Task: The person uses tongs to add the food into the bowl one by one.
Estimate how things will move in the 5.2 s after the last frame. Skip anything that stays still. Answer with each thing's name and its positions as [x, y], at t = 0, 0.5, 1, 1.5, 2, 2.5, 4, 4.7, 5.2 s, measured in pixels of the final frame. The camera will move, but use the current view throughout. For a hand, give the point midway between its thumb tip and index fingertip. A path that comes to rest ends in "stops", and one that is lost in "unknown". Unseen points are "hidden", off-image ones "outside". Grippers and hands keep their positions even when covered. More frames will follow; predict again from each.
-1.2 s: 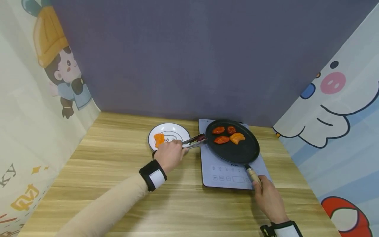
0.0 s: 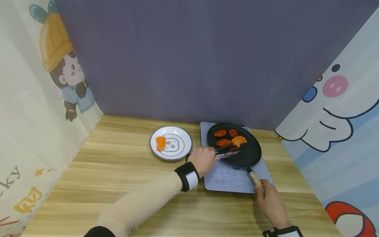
metal tongs: [221, 153] [228, 153] [234, 151] [240, 151] [239, 152] [235, 151] [237, 151] [232, 154] [220, 157]
dark red curved food piece: [233, 150] [240, 149] [243, 148] [247, 147] stops
left hand: [217, 158] [224, 158] [229, 157] [236, 155] [235, 156] [230, 157] [232, 154] [227, 159] [217, 163]

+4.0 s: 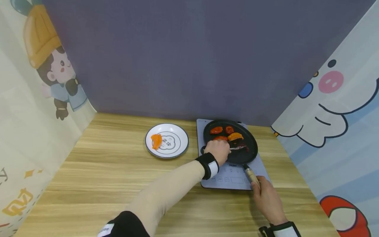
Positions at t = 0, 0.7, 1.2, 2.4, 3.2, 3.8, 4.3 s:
metal tongs: [234, 148] [229, 152] [217, 155] [193, 165] [170, 164] [155, 160] [150, 153]
left hand: [229, 151] [223, 157] [214, 161] [189, 170] [168, 169] [152, 167] [146, 162]

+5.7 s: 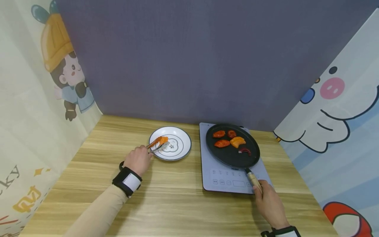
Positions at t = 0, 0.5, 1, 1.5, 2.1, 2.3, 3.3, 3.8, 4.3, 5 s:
metal tongs: [154, 147] [155, 148] [156, 148] [156, 148] [157, 149] [159, 147] [184, 152] [194, 156] [203, 156] [214, 155]
orange chicken wing piece: [163, 141] [166, 142] [167, 142] [167, 141] [169, 141] [173, 139] [201, 146] [212, 150] [221, 152] [228, 152]
left hand: [148, 156] [149, 157] [151, 155] [150, 156] [151, 157] [153, 156] [179, 159] [188, 162] [198, 161] [208, 159]

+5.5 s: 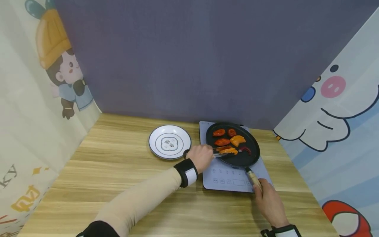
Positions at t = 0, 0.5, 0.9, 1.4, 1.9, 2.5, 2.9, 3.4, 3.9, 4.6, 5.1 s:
metal tongs: [218, 153] [219, 153] [217, 153] [219, 154] [216, 155] [207, 159] [199, 162] [188, 163] [171, 160] [154, 154] [148, 152]
left hand: [213, 157] [214, 156] [213, 158] [214, 159] [212, 161] [205, 162] [197, 165] [186, 165] [169, 163] [151, 162] [144, 160]

